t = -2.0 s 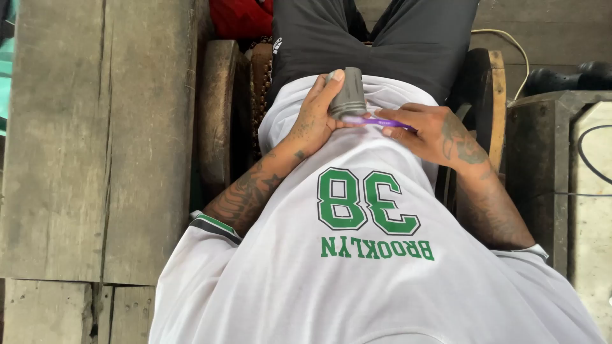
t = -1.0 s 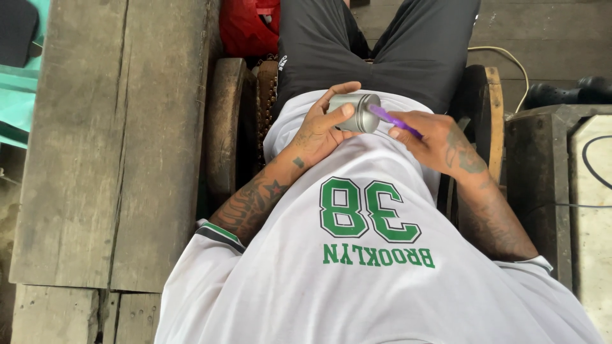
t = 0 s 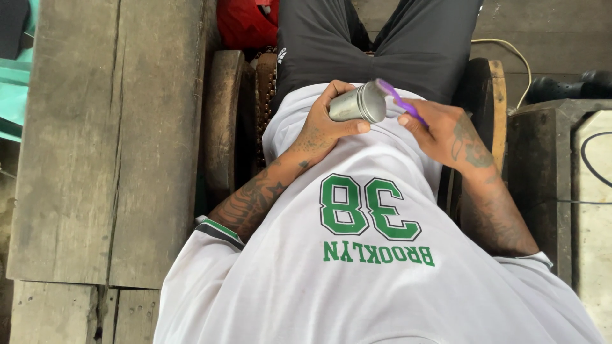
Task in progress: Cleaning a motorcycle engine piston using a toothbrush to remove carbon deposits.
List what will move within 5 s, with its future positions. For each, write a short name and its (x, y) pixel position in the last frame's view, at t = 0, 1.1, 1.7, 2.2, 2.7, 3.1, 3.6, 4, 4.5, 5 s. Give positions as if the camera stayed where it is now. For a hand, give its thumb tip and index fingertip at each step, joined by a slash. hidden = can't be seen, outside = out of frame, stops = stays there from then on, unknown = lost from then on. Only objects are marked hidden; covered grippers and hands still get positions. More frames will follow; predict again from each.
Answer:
silver engine piston: (358, 103) (359, 105) (361, 106) (358, 106) (361, 106) (362, 110) (362, 109) (366, 112) (365, 112) (346, 118)
purple toothbrush: (403, 103) (398, 116) (402, 98) (395, 115) (401, 106) (401, 111) (399, 112) (402, 114) (400, 112) (395, 116)
left hand: (369, 131)/(356, 96) (376, 132)/(357, 95) (376, 136)/(368, 84) (373, 135)/(366, 85) (374, 136)/(367, 87) (377, 134)/(370, 91) (376, 133)/(371, 88) (379, 137)/(378, 87) (379, 139)/(382, 89) (362, 151)/(365, 93)
right hand: (403, 120)/(400, 108) (395, 129)/(393, 115) (404, 116)/(404, 97) (389, 126)/(390, 107) (405, 121)/(402, 100) (401, 122)/(399, 102) (396, 126)/(395, 107) (393, 128)/(394, 100) (412, 126)/(397, 101) (414, 127)/(398, 105)

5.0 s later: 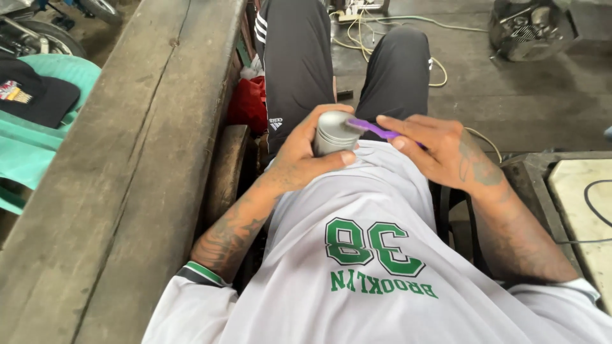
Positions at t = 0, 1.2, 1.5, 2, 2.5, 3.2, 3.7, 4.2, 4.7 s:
silver engine piston: (337, 134) (326, 149) (325, 144) (323, 145) (328, 154) (332, 173) (333, 174) (334, 177) (336, 68)
purple toothbrush: (380, 132) (352, 126) (343, 124) (342, 122) (334, 134) (349, 149) (343, 132) (345, 145) (410, 86)
left hand: (353, 162)/(351, 113) (341, 175)/(336, 129) (340, 168)/(334, 126) (337, 170)/(332, 128) (343, 181)/(339, 136) (346, 205)/(346, 160) (345, 205)/(348, 163) (346, 208)/(346, 168) (349, 93)/(350, 66)
right hand: (398, 140)/(381, 123) (362, 127)/(342, 120) (345, 122)/(331, 112) (349, 117)/(336, 104) (347, 112)/(329, 109) (342, 122)/(330, 116) (345, 107)/(333, 105) (347, 113)/(332, 116) (404, 69)/(397, 55)

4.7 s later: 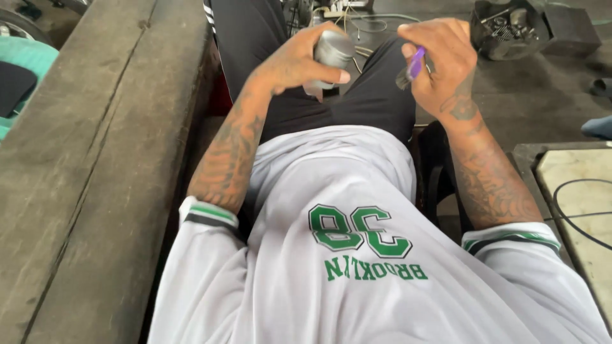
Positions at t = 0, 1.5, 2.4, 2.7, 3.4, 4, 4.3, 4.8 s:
silver engine piston: (333, 52) (344, 152) (346, 172) stops
purple toothbrush: (414, 66) (342, 122) (347, 144) (336, 135) (353, 143) (345, 134) (339, 129) (348, 133)
left hand: (347, 78)/(347, 51) (354, 179)/(361, 139) (348, 204)/(371, 161) (344, 205)/(365, 172) (345, 204)/(364, 171) (347, 206)/(371, 172) stops
right hand: (409, 46)/(399, 34) (337, 100)/(332, 93) (340, 111)/(326, 114) (342, 109)/(323, 110) (331, 129)/(350, 130) (336, 122)/(345, 117) (340, 129)/(320, 105) (340, 113)/(329, 103)

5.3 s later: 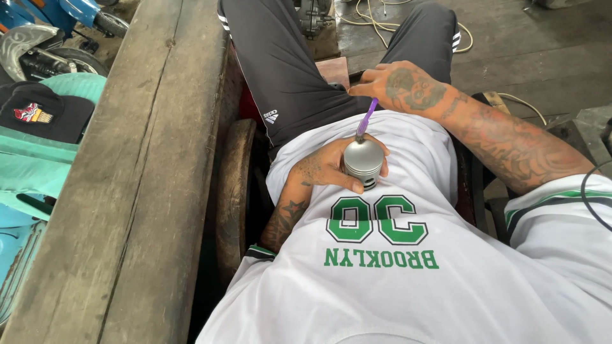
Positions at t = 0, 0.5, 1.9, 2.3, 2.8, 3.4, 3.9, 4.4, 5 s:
silver engine piston: (363, 162) (362, 163) (362, 162) (362, 161) (362, 163) (362, 163) (362, 162) (362, 162) (354, 154)
purple toothbrush: (367, 117) (368, 121) (361, 120) (362, 125) (360, 132) (359, 133) (359, 132) (358, 132) (359, 124)
left hand: (364, 195)/(389, 155) (363, 197)/(387, 159) (363, 198)/(387, 159) (363, 196)/(388, 156) (363, 195)/(388, 151) (363, 195)/(389, 149) (362, 194)/(388, 146) (362, 193)/(388, 144) (357, 179)/(377, 131)
right hand: (375, 93)/(356, 94) (374, 96)/(358, 98) (380, 100)/(363, 102) (368, 111)/(353, 112) (355, 133)/(350, 132) (351, 136)/(348, 131) (352, 135)/(348, 132) (352, 133)/(350, 131) (389, 91)/(347, 96)

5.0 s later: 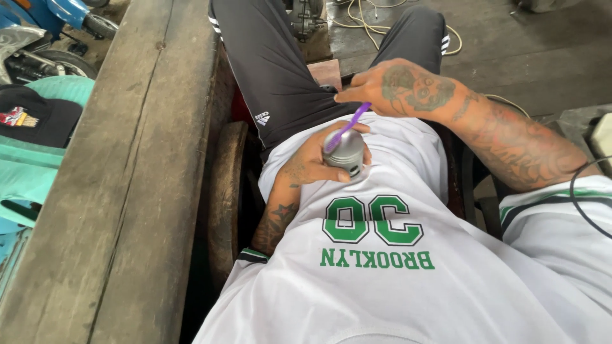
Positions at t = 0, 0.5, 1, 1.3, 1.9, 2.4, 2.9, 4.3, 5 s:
silver engine piston: (344, 154) (352, 152) (352, 151) (349, 149) (348, 152) (349, 151) (351, 150) (322, 133) (329, 131)
purple toothbrush: (350, 124) (381, 134) (380, 152) (379, 131) (332, 113) (361, 111) (359, 115) (361, 119) (365, 115)
left hand: (348, 179)/(367, 131) (361, 184)/(373, 138) (360, 178)/(372, 135) (358, 182)/(370, 141) (355, 177)/(367, 140) (357, 176)/(367, 138) (356, 174)/(371, 137) (301, 130)/(331, 107) (303, 133)/(330, 101)
right hand: (379, 91)/(338, 96) (392, 135)/(380, 119) (386, 149)/(374, 137) (390, 123)/(392, 116) (348, 107)/(344, 101) (373, 108)/(381, 107) (371, 110)/(374, 106) (377, 115)/(362, 109) (389, 105)/(370, 97)

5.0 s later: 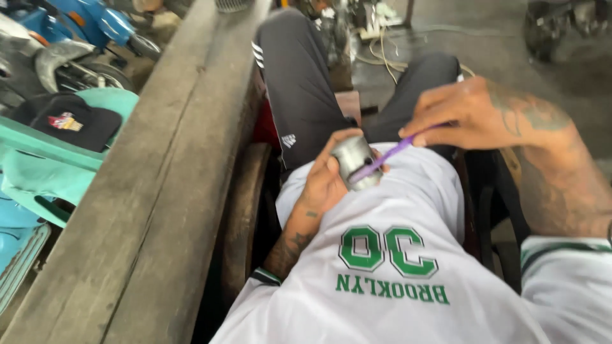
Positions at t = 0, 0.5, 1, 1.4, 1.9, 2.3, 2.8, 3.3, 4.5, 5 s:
silver engine piston: (357, 162) (352, 162) (354, 152) (354, 150) (348, 154) (352, 159) (357, 166) (357, 169) (354, 165) (353, 162)
purple toothbrush: (394, 151) (398, 144) (390, 140) (391, 153) (391, 139) (399, 129) (395, 157) (401, 150) (401, 132) (395, 141)
left hand: (333, 162)/(360, 135) (330, 163)/(350, 130) (338, 160)/(351, 120) (339, 157)/(347, 117) (332, 164)/(350, 125) (333, 168)/(360, 130) (336, 176)/(365, 139) (334, 179)/(365, 140) (333, 172)/(366, 138) (332, 168)/(363, 136)
right hand: (418, 145)/(400, 135) (417, 143)/(402, 133) (406, 138)/(399, 129) (407, 150)/(397, 140) (412, 136)/(398, 126) (417, 129)/(405, 118) (412, 156)/(398, 147) (419, 149)/(404, 138) (419, 132)/(407, 124) (408, 143)/(400, 136)

